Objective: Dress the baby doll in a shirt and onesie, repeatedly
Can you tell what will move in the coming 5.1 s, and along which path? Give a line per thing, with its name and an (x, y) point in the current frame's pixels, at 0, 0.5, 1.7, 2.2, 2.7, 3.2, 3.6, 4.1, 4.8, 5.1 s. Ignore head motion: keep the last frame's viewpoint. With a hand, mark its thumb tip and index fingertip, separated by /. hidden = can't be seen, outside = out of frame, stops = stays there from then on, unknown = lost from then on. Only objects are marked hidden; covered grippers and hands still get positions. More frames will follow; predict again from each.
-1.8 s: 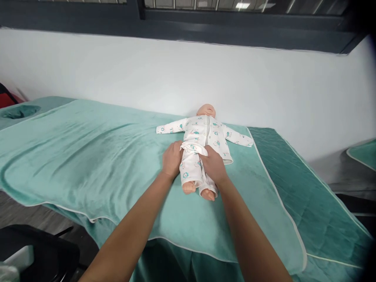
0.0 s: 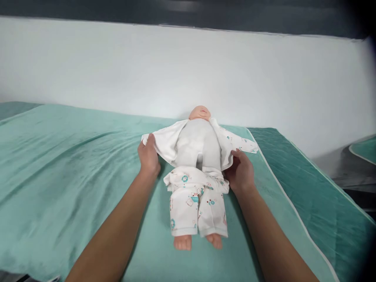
white printed baby pants: (197, 197) (197, 197) (198, 200) (198, 200) (196, 195) (196, 185) stops
left hand: (153, 135)/(156, 138) (141, 152)/(143, 153) (180, 176)/(181, 174) (180, 181)/(176, 177) (174, 157)/(171, 161) (173, 155)/(170, 159) (174, 154)/(173, 158) (194, 142)/(189, 142) (179, 145)/(178, 146) (186, 149)/(187, 149)
right hand: (231, 152)/(229, 153) (262, 163)/(262, 162) (219, 189)/(224, 181) (220, 191)/(223, 182) (219, 188)/(226, 186) (225, 148)/(228, 153) (218, 144)/(222, 150) (214, 147)/(219, 154) (218, 151)/(222, 160) (220, 163)/(218, 164)

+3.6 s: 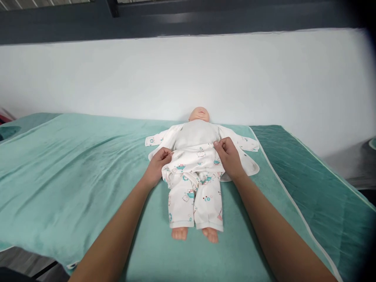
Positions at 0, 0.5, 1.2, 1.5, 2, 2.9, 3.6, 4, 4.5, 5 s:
white printed baby pants: (194, 182) (195, 181) (196, 181) (196, 181) (196, 179) (198, 178) (202, 178) stops
left hand: (174, 153)/(173, 157) (192, 141)/(188, 142) (179, 145)/(179, 146) (185, 149)/(186, 148) (182, 144)/(185, 145) (181, 142)/(185, 142) (185, 151)/(189, 140) (185, 150)/(189, 141) (187, 148)/(190, 143) (182, 142)/(186, 135)
right hand: (215, 142)/(220, 148) (211, 146)/(217, 152) (215, 149)/(220, 158) (216, 161)/(216, 162) (212, 164)/(209, 160) (219, 155)/(224, 161) (213, 151)/(219, 147) (215, 148)/(218, 149) (213, 151)/(218, 151) (222, 147)/(222, 144)

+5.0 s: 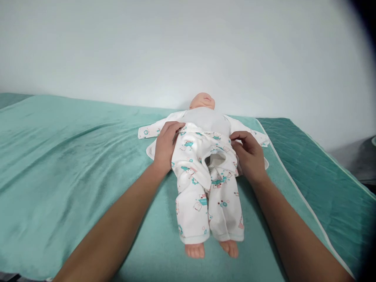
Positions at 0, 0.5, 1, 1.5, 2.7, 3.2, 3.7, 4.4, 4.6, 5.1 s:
white printed baby pants: (206, 178) (202, 178) (205, 175) (203, 175) (202, 177) (201, 174) (200, 178) (200, 177) (199, 177) (199, 174)
left hand: (184, 135)/(188, 126) (185, 131)/(187, 129) (183, 123)/(180, 130) (179, 134)/(179, 136) (190, 134)/(191, 128) unknown
right hand: (233, 143)/(232, 139) (222, 147)/(228, 148) (217, 122)/(224, 126) (223, 135)/(224, 136) (220, 139)/(217, 133) (214, 143)/(212, 138) (212, 139)/(213, 138) (223, 125)/(220, 124) (215, 124)/(214, 122) (210, 119)/(212, 125)

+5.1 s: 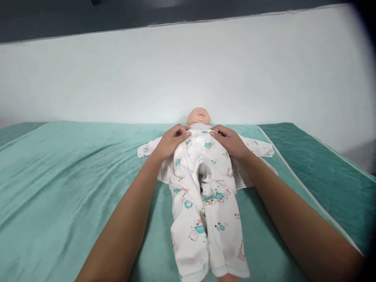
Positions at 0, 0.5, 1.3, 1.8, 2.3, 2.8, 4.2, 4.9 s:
white printed baby pants: (204, 192) (205, 189) (203, 181) (206, 180) (208, 185) (207, 195) (218, 224) (218, 205)
baby doll: (202, 163) (202, 163) (202, 165) (206, 164) (206, 168) (207, 175) stops
left hand: (190, 133)/(185, 137) (190, 124)/(185, 126) (178, 162)/(178, 150) (194, 189)/(196, 172) (181, 190)/(182, 192) (177, 226)/(178, 221) outside outside/(231, 272)
right hand: (211, 132)/(214, 138) (209, 124)/(213, 127) (226, 165)/(218, 152) (221, 192)/(214, 185) (224, 202)/(220, 192) (256, 224)/(244, 218) outside (253, 268)/(244, 257)

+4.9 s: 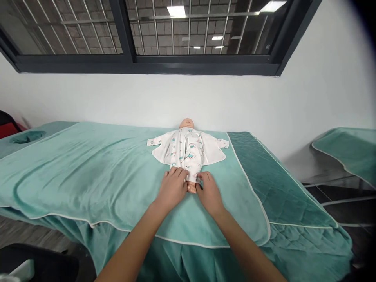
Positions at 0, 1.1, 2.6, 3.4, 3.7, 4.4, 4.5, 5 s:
white printed baby pants: (187, 156) (187, 162) (187, 163) (185, 162) (186, 164) (186, 179) stops
white printed baby shirt: (211, 148) (211, 148) (211, 148) (211, 148) (211, 148) (188, 149) stops
left hand: (185, 182)/(189, 178) (174, 184)/(174, 191) (171, 166)/(173, 167) (174, 165)/(175, 164) (173, 169)/(172, 170) (155, 150)/(154, 152) (155, 145)/(156, 146) (173, 149)/(175, 152)
right hand: (200, 183)/(196, 179) (213, 174)/(209, 172) (205, 170)/(201, 171) (195, 168)/(194, 166) (197, 169)/(195, 169) (220, 154)/(225, 157) (219, 155)/(224, 159) (221, 152)/(225, 160)

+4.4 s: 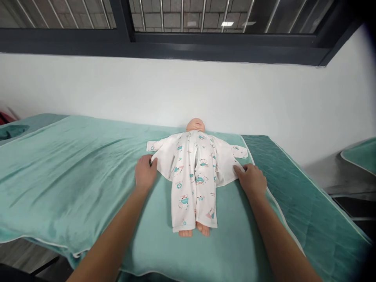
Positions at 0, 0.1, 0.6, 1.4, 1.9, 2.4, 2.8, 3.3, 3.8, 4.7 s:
left hand: (155, 159)/(155, 160) (156, 154)/(157, 154) (180, 162)/(183, 166) (171, 153)/(172, 162) (177, 140)/(177, 145) (192, 129)/(193, 132) (194, 128)/(196, 129) (194, 130)/(194, 130) stops
right hand: (236, 166)/(242, 168) (236, 166)/(240, 171) (239, 164)/(244, 175) (199, 159)/(203, 170) (197, 131)/(201, 134) (198, 129)/(197, 131) (196, 128)/(195, 128) (195, 131)/(195, 131) (194, 135)/(195, 133) (195, 137)/(195, 131)

